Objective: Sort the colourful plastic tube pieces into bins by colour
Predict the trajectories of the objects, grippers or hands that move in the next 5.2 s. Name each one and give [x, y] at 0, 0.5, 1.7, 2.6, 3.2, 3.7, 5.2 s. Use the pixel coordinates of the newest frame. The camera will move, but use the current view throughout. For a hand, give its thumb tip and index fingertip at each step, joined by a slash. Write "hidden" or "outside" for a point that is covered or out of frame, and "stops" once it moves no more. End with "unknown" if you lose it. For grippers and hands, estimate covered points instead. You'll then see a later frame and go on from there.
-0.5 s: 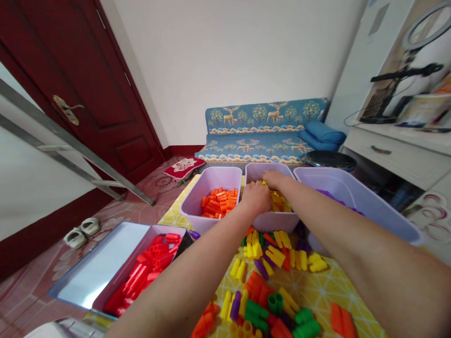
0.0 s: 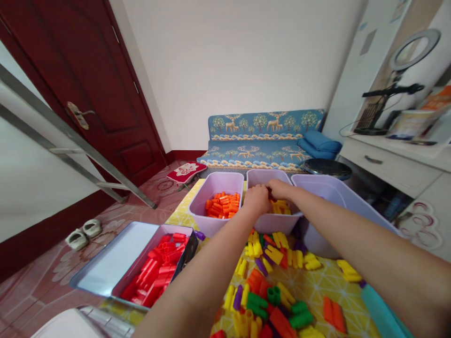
pile of mixed colourful tube pieces: [266, 296] [266, 296] outside [258, 269] [264, 262] [274, 278] [272, 290]
left hand: [268, 200]/[266, 192] [270, 227]/[277, 207] [244, 282]/[247, 272] outside/[261, 330] [271, 312]/[266, 281] [274, 307]/[260, 274] [263, 300]/[266, 281]
right hand: [269, 196]/[267, 198] [270, 217]/[268, 223] outside outside/[296, 298] outside/[298, 298] [306, 288]/[311, 262] outside

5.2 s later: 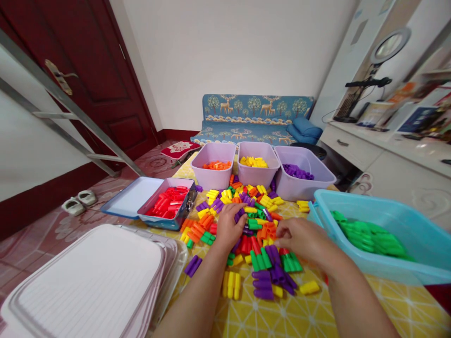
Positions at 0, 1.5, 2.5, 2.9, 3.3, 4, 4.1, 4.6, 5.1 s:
left hand: [245, 215]/[248, 205] [244, 219]/[246, 201] [242, 209]/[243, 207] [239, 211]/[232, 199] [247, 214]/[248, 210] [246, 215]/[247, 210] [246, 216]/[246, 209] [246, 215]/[246, 208] [242, 211]/[237, 199]
right hand: [276, 239]/[278, 240] [261, 205]/[255, 199] [261, 209]/[260, 201] [259, 216]/[254, 205] [258, 207]/[257, 196] [255, 206]/[250, 199] [255, 205]/[250, 201] [265, 168]/[265, 162] [253, 191]/[256, 194]

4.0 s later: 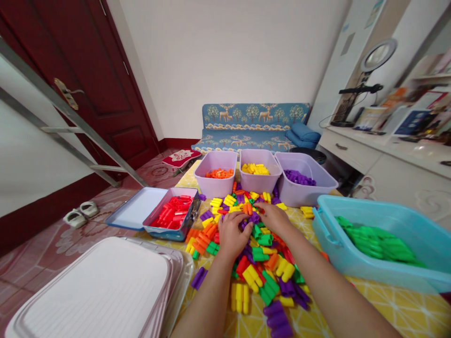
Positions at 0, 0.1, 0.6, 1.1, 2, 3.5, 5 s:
pile of mixed colourful tube pieces: [258, 246] [258, 246] [258, 246] [258, 246] [255, 246] [259, 255] [257, 256]
left hand: [251, 223]/[251, 217] [251, 224]/[251, 217] [251, 223]/[250, 216] [247, 219]/[242, 207] [248, 209]/[241, 196] [254, 229]/[254, 206] [256, 224]/[257, 207]
right hand: [259, 213]/[253, 206] [259, 212]/[254, 208] [268, 176]/[267, 169] [256, 198]/[259, 201] [244, 199]/[242, 199] [260, 227]/[256, 209] [265, 219]/[261, 208]

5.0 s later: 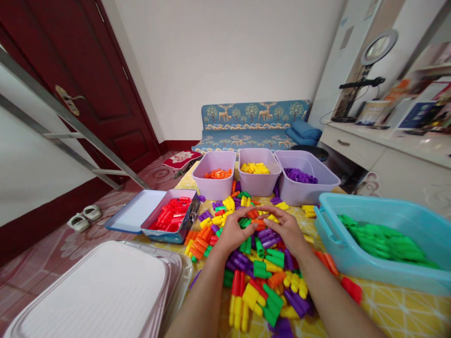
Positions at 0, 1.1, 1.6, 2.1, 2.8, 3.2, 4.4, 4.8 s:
orange tube piece: [254, 216] [256, 217] [230, 195] [225, 169] hidden hidden hidden hidden
green tube piece: hidden hidden hidden hidden hidden [259, 217] [266, 221] [323, 184]
left hand: [256, 225]/[256, 208] [256, 219]/[254, 216] [232, 202]/[227, 199] [227, 167]/[225, 162] [235, 222]/[242, 210] [247, 217]/[247, 211] [245, 213]/[248, 214] [249, 217]/[251, 216]
right hand: [265, 219]/[261, 209] [265, 216]/[263, 214] [267, 214]/[262, 214] [267, 215]/[261, 216] [266, 215]/[260, 215] [260, 223]/[256, 213] [271, 215]/[266, 209] [329, 194]/[324, 193]

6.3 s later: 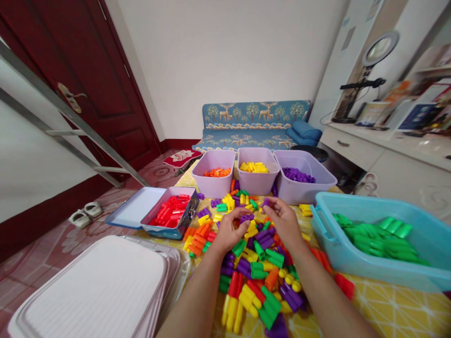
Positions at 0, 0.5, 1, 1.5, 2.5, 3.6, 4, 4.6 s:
small purple tube piece: [268, 202] [355, 204] hidden hidden hidden hidden hidden hidden
purple tube piece: hidden hidden hidden [284, 189] [376, 225] stops
yellow tube piece: hidden hidden hidden hidden hidden [252, 210] [252, 214] [291, 188]
left hand: [249, 221]/[251, 213] [247, 216]/[245, 205] [248, 216]/[247, 211] [242, 212]/[246, 212] [237, 213]/[236, 212] [243, 218]/[243, 204] [244, 218]/[246, 205] [245, 214]/[246, 207]
right hand: [266, 206]/[265, 201] [341, 196]/[339, 191] [281, 198]/[278, 193] [287, 196]/[287, 191] [263, 212]/[264, 217] [256, 217]/[252, 204] [254, 217]/[250, 208] [287, 194]/[283, 198]

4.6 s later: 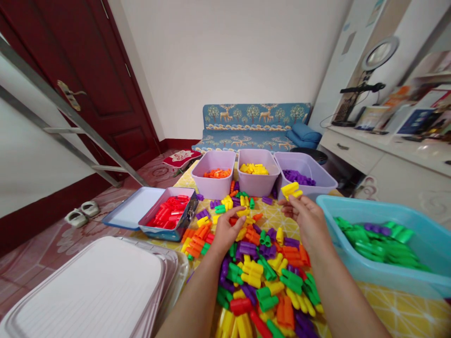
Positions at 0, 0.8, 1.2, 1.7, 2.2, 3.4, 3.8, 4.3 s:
small yellow tube piece: [244, 213] [251, 219] [253, 223] hidden hidden hidden hidden hidden
red double tube piece: [345, 291] [345, 291] [345, 291] [345, 291] [345, 291] [345, 291] [345, 291] [321, 273]
left hand: [244, 216]/[246, 209] [248, 220]/[249, 217] [251, 222]/[252, 217] [248, 219]/[249, 216] [248, 219]/[249, 217] [245, 217]/[247, 215] stops
right hand: [288, 197]/[284, 200] [253, 221]/[251, 214] [256, 219]/[252, 214] [281, 218]/[277, 210] [380, 226]/[367, 218] outside/[263, 306] [288, 257]/[287, 231] [313, 308]/[318, 271]

